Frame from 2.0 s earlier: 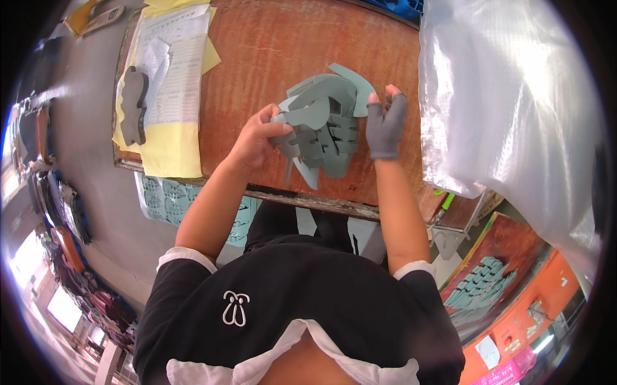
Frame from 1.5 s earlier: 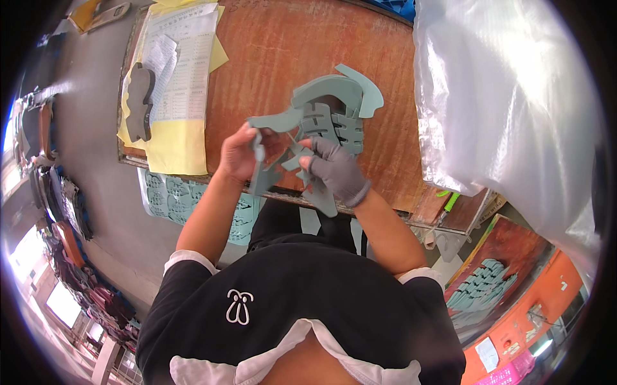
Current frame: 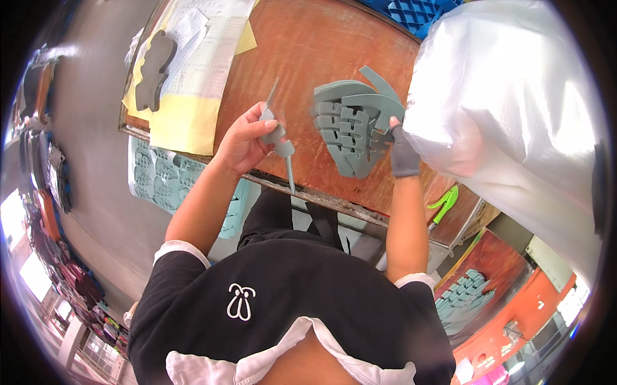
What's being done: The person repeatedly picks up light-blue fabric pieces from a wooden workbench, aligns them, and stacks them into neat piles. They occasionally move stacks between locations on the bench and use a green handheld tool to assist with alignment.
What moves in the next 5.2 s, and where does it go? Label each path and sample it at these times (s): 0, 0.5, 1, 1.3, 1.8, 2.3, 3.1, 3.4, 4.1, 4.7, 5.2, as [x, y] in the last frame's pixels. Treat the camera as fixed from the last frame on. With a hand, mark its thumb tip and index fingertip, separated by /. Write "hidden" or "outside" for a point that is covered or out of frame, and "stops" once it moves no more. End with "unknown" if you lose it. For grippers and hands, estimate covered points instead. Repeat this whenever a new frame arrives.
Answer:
small stack of light-blue cut fabric pieces: [354, 125] [349, 123] [352, 124] [346, 124] [350, 129] [349, 127] [345, 124] [345, 119] [338, 122] [350, 124] [349, 124]
single light-blue cut fabric piece: [278, 135] [287, 133] [302, 130] [309, 133] hidden hidden hidden hidden hidden hidden hidden
left hand: [270, 123]/[267, 118] [279, 119]/[274, 115] [298, 118]/[292, 114] [307, 121]/[303, 117] [354, 123]/[347, 104] [322, 96]/[322, 79] [307, 81]/[299, 72] [334, 139]/[336, 136] [335, 115]/[319, 107] [336, 140]/[328, 137] [337, 144]/[327, 143]
right hand: [394, 119]/[396, 110] [370, 99]/[374, 83] [381, 149]/[377, 147] [360, 152]/[364, 151] [357, 156]/[357, 155] [357, 155]/[354, 164] [343, 163]/[370, 152] [346, 147]/[372, 139] [350, 119]/[356, 97] [371, 162]/[377, 158] [377, 126]/[389, 118]

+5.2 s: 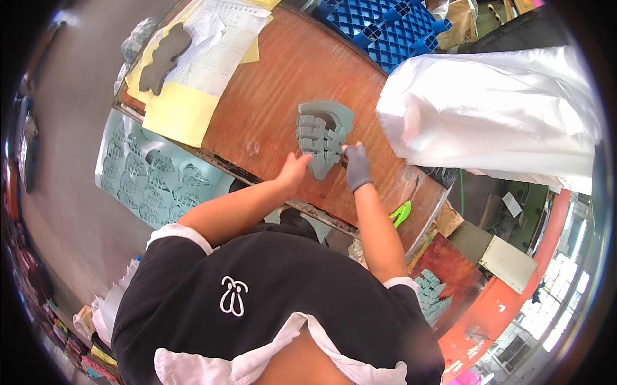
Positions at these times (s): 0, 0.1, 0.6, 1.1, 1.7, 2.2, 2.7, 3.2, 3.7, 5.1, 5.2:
pile of light-blue cut fabric pieces: [428, 289] [428, 289] [428, 289] [428, 289] [411, 279] [408, 281] [401, 279] [391, 280] [387, 275] stops
left hand: [309, 155]/[298, 155] [297, 123]/[280, 122] [275, 102]/[274, 104] [395, 246]/[409, 235] [434, 266]/[445, 251] [428, 281]/[432, 271] [418, 280]/[426, 267] [426, 284]/[434, 283] [437, 289]/[434, 298] [422, 306]/[428, 309] [427, 308]/[433, 311]
right hand: [344, 144]/[354, 140] [339, 131]/[351, 127] [350, 191]/[364, 190] [391, 310]/[399, 312] [378, 304]/[391, 307] [401, 298]/[408, 301] [393, 297]/[400, 303] [393, 302]/[395, 299] [391, 321]/[388, 317] [419, 310]/[410, 304] [421, 312]/[412, 308]

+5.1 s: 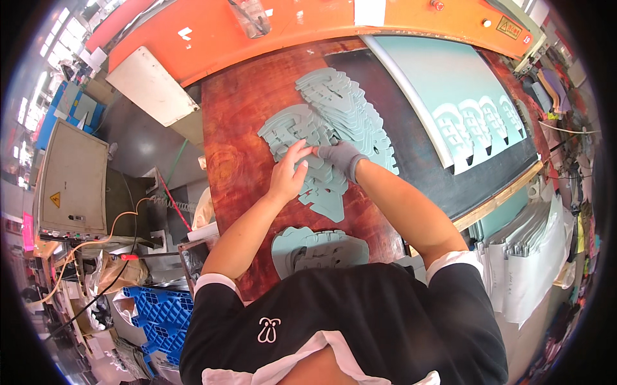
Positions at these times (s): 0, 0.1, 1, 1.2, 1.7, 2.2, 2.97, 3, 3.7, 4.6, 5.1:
thick stack of light-blue cut fabric pieces: [308, 159] [308, 160] [321, 194] [321, 190] [320, 197] [317, 226] [322, 200] [320, 210] [311, 248] [317, 237] [312, 219]
left hand: [305, 164]/[301, 142] [301, 156]/[295, 134] [299, 200]/[290, 167] [293, 213]/[296, 170] [307, 209]/[313, 170] [304, 230]/[303, 202] [299, 210]/[292, 166] [292, 216]/[284, 166] [290, 247]/[273, 228] [305, 258]/[288, 203] [301, 235]/[278, 184]
right hand: [313, 150]/[319, 155] [313, 152]/[320, 154] [355, 216]/[354, 176] [348, 218]/[352, 172] [342, 229]/[335, 195] [349, 238]/[341, 211] [359, 225]/[354, 187] [363, 233]/[356, 191] [335, 257]/[339, 223] [348, 247]/[337, 205] [340, 236]/[337, 193]

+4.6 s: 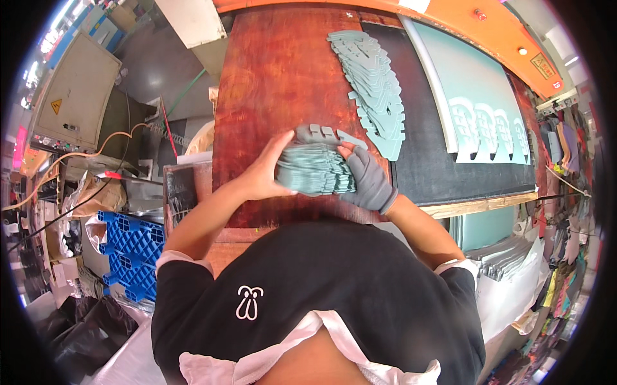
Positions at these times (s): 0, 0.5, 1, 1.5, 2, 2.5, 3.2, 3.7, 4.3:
thick stack of light-blue cut fabric pieces: [315, 166] [313, 150] [327, 129] [270, 136] [213, 236] [225, 289] [217, 263] [409, 270] [426, 287]
green air blow gun: hidden hidden hidden [225, 239] [241, 218] [249, 206] [309, 236] [411, 325] [382, 328]
left hand: [294, 194]/[293, 131] [296, 170]/[288, 113] [286, 130]/[266, 119] [257, 152]/[284, 126] [195, 232]/[205, 204] [207, 286]/[209, 265] [190, 253]/[199, 230] [418, 246]/[430, 244] [441, 273]/[443, 280]
right hand: [340, 194]/[341, 145] [335, 181]/[343, 136] [337, 139]/[346, 113] [278, 180]/[284, 121] [289, 259]/[263, 231] [256, 222]/[256, 203] [306, 254]/[297, 245] [402, 329]/[406, 315] [379, 336]/[379, 333]

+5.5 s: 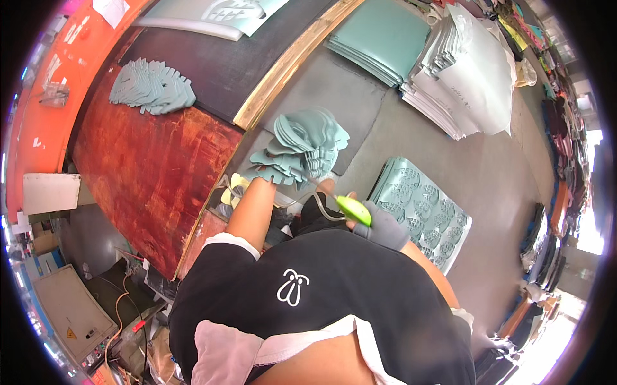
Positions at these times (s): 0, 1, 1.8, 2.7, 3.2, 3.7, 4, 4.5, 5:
thick stack of light-blue cut fabric pieces: [301, 146] [300, 147] [305, 129] [309, 149] [318, 149] [317, 145] [312, 146] [320, 138] [308, 127]
green air blow gun: [354, 210] [364, 206] [383, 193] [370, 213] [397, 188] [388, 191] [380, 195] [376, 209] [387, 201]
left hand: [275, 128]/[298, 121] [290, 139]/[310, 130] [304, 124]/[322, 115] [299, 149]/[313, 130] [313, 161]/[331, 135] [301, 149]/[318, 124] [298, 136]/[289, 100] [307, 128]/[320, 124] [294, 121]/[309, 115]
right hand: [351, 228]/[359, 207] [360, 223]/[364, 205] [375, 206]/[377, 198] [370, 226]/[370, 214] [383, 204]/[383, 201] [382, 203]/[381, 201] [371, 213]/[370, 201] [373, 223]/[372, 214] [380, 212]/[382, 207]

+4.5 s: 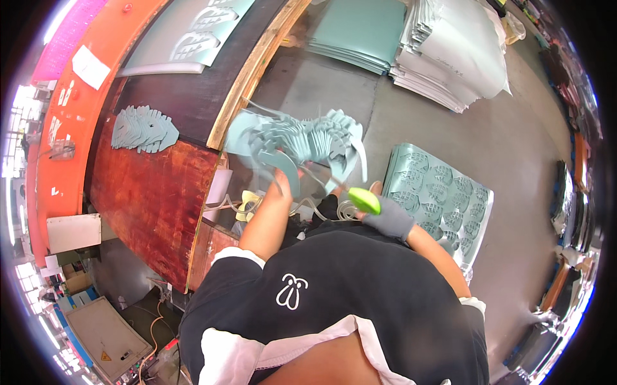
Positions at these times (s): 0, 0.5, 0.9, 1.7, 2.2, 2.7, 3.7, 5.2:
thick stack of light-blue cut fabric pieces: [299, 141] [287, 133] [292, 143] [265, 204] [260, 285] [239, 269] [301, 305] [176, 224]
green air blow gun: [364, 200] [377, 190] [368, 180] [322, 120] [248, 159] [238, 164] [214, 260] hidden
left hand: [283, 135]/[296, 129] [272, 131]/[285, 122] [288, 145]/[294, 138] [245, 220]/[250, 212] [264, 303]/[264, 294] [226, 283]/[226, 274] [292, 319]/[288, 311] [166, 230]/[173, 215]
right hand: [362, 216]/[362, 207] [369, 203]/[374, 198] [363, 195]/[366, 190] [317, 137]/[313, 138] [260, 168]/[251, 166] [242, 181]/[238, 176] [242, 250]/[228, 245] [200, 218]/[201, 225]

